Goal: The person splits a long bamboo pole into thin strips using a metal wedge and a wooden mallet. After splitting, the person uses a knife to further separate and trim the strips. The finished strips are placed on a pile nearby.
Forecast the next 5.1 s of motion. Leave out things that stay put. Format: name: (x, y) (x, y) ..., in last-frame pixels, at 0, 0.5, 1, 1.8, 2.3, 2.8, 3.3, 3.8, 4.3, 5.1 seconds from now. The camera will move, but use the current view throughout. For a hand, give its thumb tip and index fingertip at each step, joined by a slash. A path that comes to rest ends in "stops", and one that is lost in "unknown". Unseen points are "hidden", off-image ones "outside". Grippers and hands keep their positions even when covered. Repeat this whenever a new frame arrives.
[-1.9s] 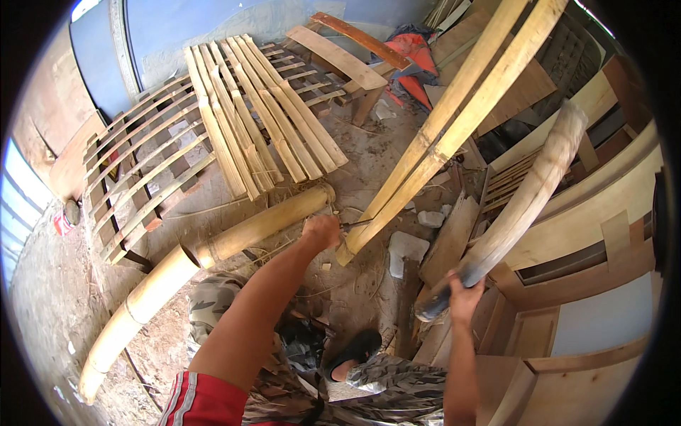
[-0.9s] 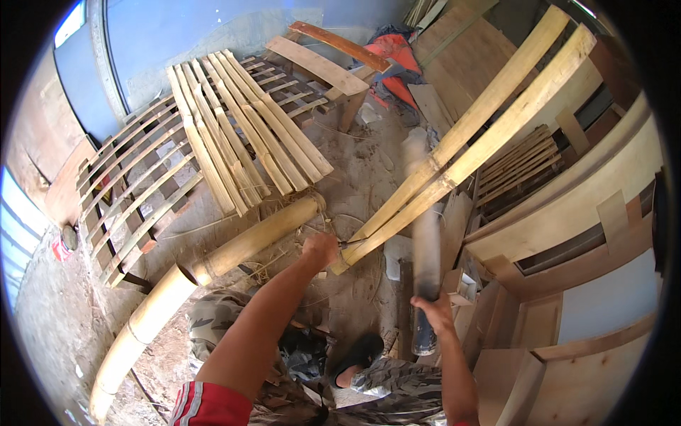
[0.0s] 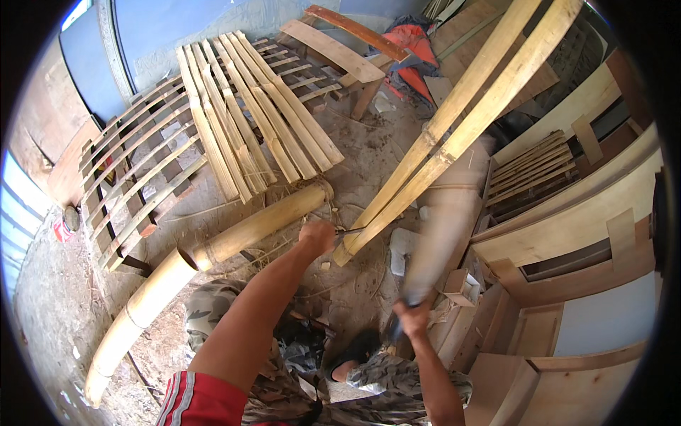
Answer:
wide bamboo strip: (431, 134) (430, 145) (438, 155) (441, 152) (449, 154) (448, 158) (432, 138) (445, 148) (461, 173) (459, 159)
narrow bamboo strip: (446, 157) (448, 162) (456, 173) (458, 173) (464, 175) (463, 181) (449, 157) (461, 168) (475, 193) (472, 176)
machete knife: (349, 230) (345, 233) (341, 238) (345, 238) (346, 241) (341, 243) stops
round wooden club mallet: (438, 245) (491, 229) (462, 222) (383, 273) (444, 249) (488, 238) (481, 223) (457, 227) (448, 234) (377, 278)
right hand: (398, 303)/(411, 290) (416, 286)/(432, 277) (418, 278)/(432, 268) (380, 313)/(393, 299) (392, 299)/(409, 289) (408, 283)/(424, 276) (416, 272)/(425, 265) (412, 274)/(422, 268) (410, 277)/(420, 272) (369, 315)/(379, 309)

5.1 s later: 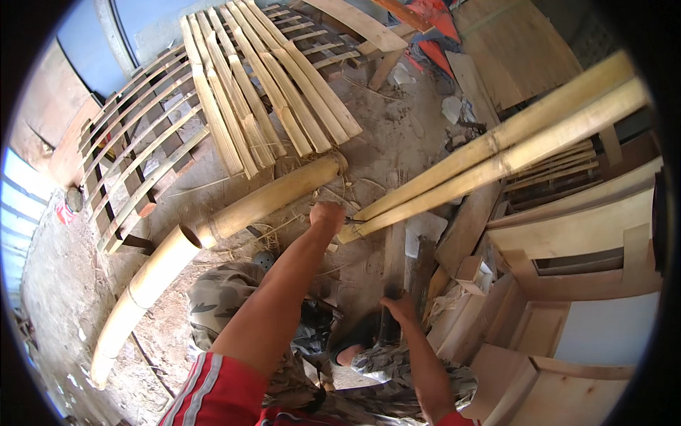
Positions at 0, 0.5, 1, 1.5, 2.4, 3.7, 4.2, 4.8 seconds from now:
wide bamboo strip: (492, 144) (492, 138) (491, 129) (503, 140) (493, 133) (486, 135) (484, 126) (485, 125)
narrow bamboo strip: (503, 164) (504, 162) (504, 148) (515, 162) (505, 152) (499, 157) (498, 147) (495, 141)
round wooden club mallet: (394, 261) (391, 265) (393, 257) (452, 247) (489, 218) (383, 260) (379, 265) (493, 267)
right hand: (382, 300)/(393, 294) (378, 308)/(393, 298) (393, 291)/(406, 283) (403, 283)/(417, 274) (437, 257)/(447, 252) (387, 291)/(400, 285) (372, 295)/(386, 287) (418, 302)/(437, 296)

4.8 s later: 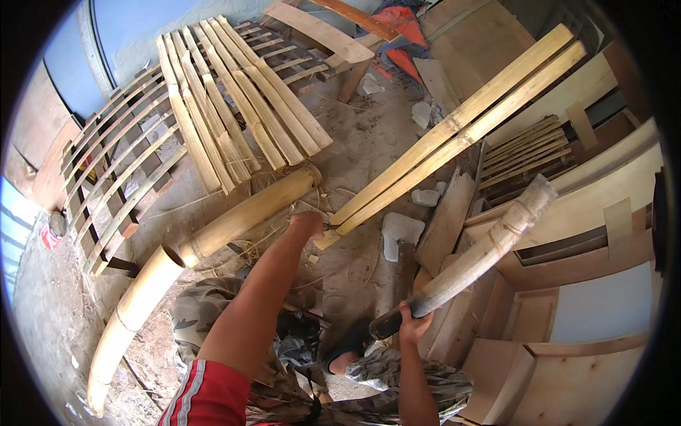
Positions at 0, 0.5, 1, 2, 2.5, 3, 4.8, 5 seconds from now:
wide bamboo strip: (452, 125) (419, 100) (465, 158) (441, 174) (453, 127) (473, 177) (458, 132) (463, 152)
narrow bamboo strip: (464, 140) (435, 114) (476, 179) (432, 198) (466, 139) (483, 198) (472, 150) (478, 173)
machete knife: (331, 226) (314, 230) (320, 235) (327, 236) (323, 235) (314, 251) (314, 249) (311, 245)
round wooden club mallet: (473, 261) (342, 250) (344, 277) (445, 217) (379, 225) (361, 233) (444, 222) (370, 258)
left hand: (315, 238)/(312, 234) (302, 239)/(301, 234) (302, 241)/(302, 236) (310, 245)/(309, 241) (305, 248)/(304, 245) (294, 258)/(293, 256) (297, 260)/(294, 259) (292, 255)/(291, 254)
right hand: (403, 303)/(422, 295) (354, 316)/(371, 298) (339, 328)/(347, 317) (376, 297)/(386, 287) (357, 307)/(368, 290) (352, 313)/(364, 299) (388, 275)/(400, 266) (363, 299)/(377, 290)

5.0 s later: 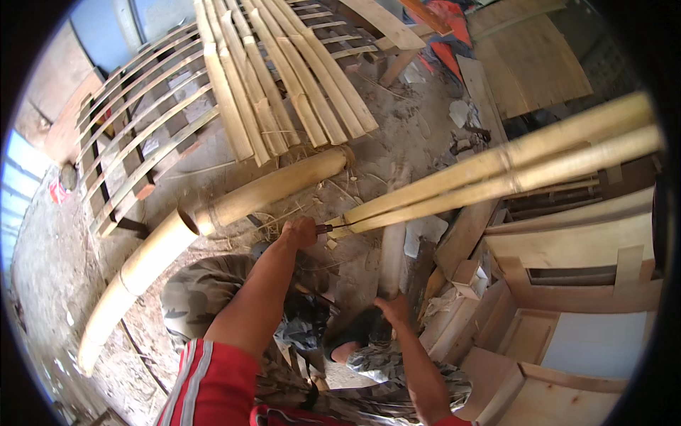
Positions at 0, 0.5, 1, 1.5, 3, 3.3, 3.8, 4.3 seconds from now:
wide bamboo strip: (500, 160) (503, 150) (473, 110) (458, 113) (412, 67) (454, 96) (467, 96) (481, 121)
narrow bamboo strip: (511, 183) (515, 171) (489, 130) (472, 132) (431, 82) (469, 116) (482, 115) (497, 142)
machete knife: (331, 227) (331, 227) (326, 221) (324, 217) (354, 207) (349, 211) (341, 212) (340, 212)
round wooden club mallet: (393, 250) (382, 257) (390, 255) (402, 253) (395, 266) stops
dark flat wooden bar: (420, 272) (420, 272) (420, 272) (420, 272) (432, 256) (423, 257) (441, 224) (387, 240)
left hand: (311, 235)/(309, 233) (308, 236)/(305, 235) (304, 232)/(302, 228) (310, 230)/(301, 223) (327, 226)/(318, 221) (324, 227)/(315, 221) stops
right hand: (378, 291)/(392, 283) (382, 284)/(395, 277) (379, 284)/(391, 278) (384, 294)/(399, 294) (408, 290)/(410, 294) (391, 286)/(387, 291) (404, 279)/(412, 276) (378, 289)/(383, 287)

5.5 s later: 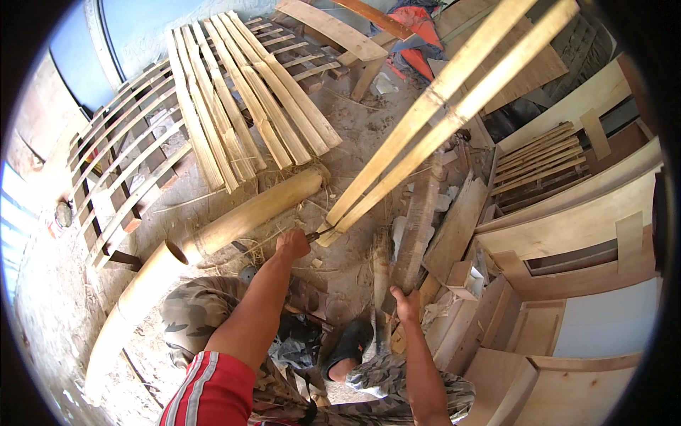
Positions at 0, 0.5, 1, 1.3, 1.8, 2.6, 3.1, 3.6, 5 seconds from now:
wide bamboo strip: (436, 96) (449, 111) (439, 107) (437, 103) (421, 94) (383, 88) (402, 108) (389, 121) (200, 74)
narrow bamboo strip: (458, 117) (473, 137) (465, 134) (460, 130) (449, 114) (451, 98) (457, 127) (453, 149) (496, 259)
machete knife: (321, 232) (322, 235) (322, 236) (321, 238) (328, 242) (321, 248) (338, 280) stops
dark flat wooden bar: (417, 229) (372, 268) (366, 272) (390, 268) (416, 289) (438, 308) stops
left hand: (304, 245)/(301, 244) (304, 246)/(300, 245) (304, 247)/(300, 246) (305, 249)/(302, 248) (316, 257)/(308, 255) (319, 266)/(305, 254) (386, 149)/(358, 119) (403, 135)/(390, 153) (212, 63)/(227, 93)
right hand: (392, 288)/(396, 286) (369, 320)/(377, 317) (364, 320)/(373, 318) (372, 319)/(379, 322) (396, 330)/(404, 334) (427, 100)/(421, 112) (433, 123)/(417, 134) (427, 139)/(410, 147) (507, 252)/(489, 247)

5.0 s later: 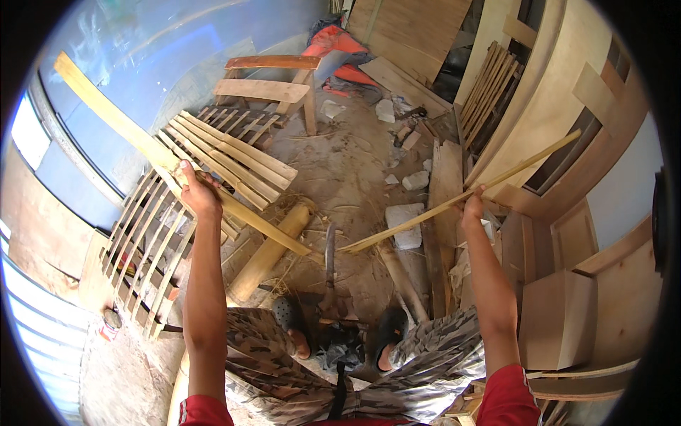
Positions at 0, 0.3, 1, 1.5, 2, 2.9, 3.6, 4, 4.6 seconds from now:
wide bamboo strip: (179, 170) (187, 168) (208, 159) (226, 163) (237, 170) (248, 177) (256, 175) (248, 173) (249, 174)
narrow bamboo strip: (468, 194) (459, 218) (428, 269) stops
machete knife: (330, 256) (330, 256) (354, 250) (348, 248) (336, 206) (341, 204) (364, 223) (357, 232) (360, 243)
left hand: (183, 162)/(200, 175) (195, 161)/(209, 173) (214, 152)/(228, 166) (238, 158)/(249, 175) (247, 163)/(260, 178) (265, 170)/(273, 185) (272, 167)/(280, 182) (267, 169)/(273, 182) (264, 170)/(271, 187)
right hand: (484, 184)/(469, 190) (467, 209)/(456, 215) (347, 294)/(356, 301) (332, 301)/(340, 298) (341, 266)/(347, 262) (341, 271)/(345, 278) (342, 286)/(349, 300) (339, 291)/(344, 302) (339, 294)/(345, 300)

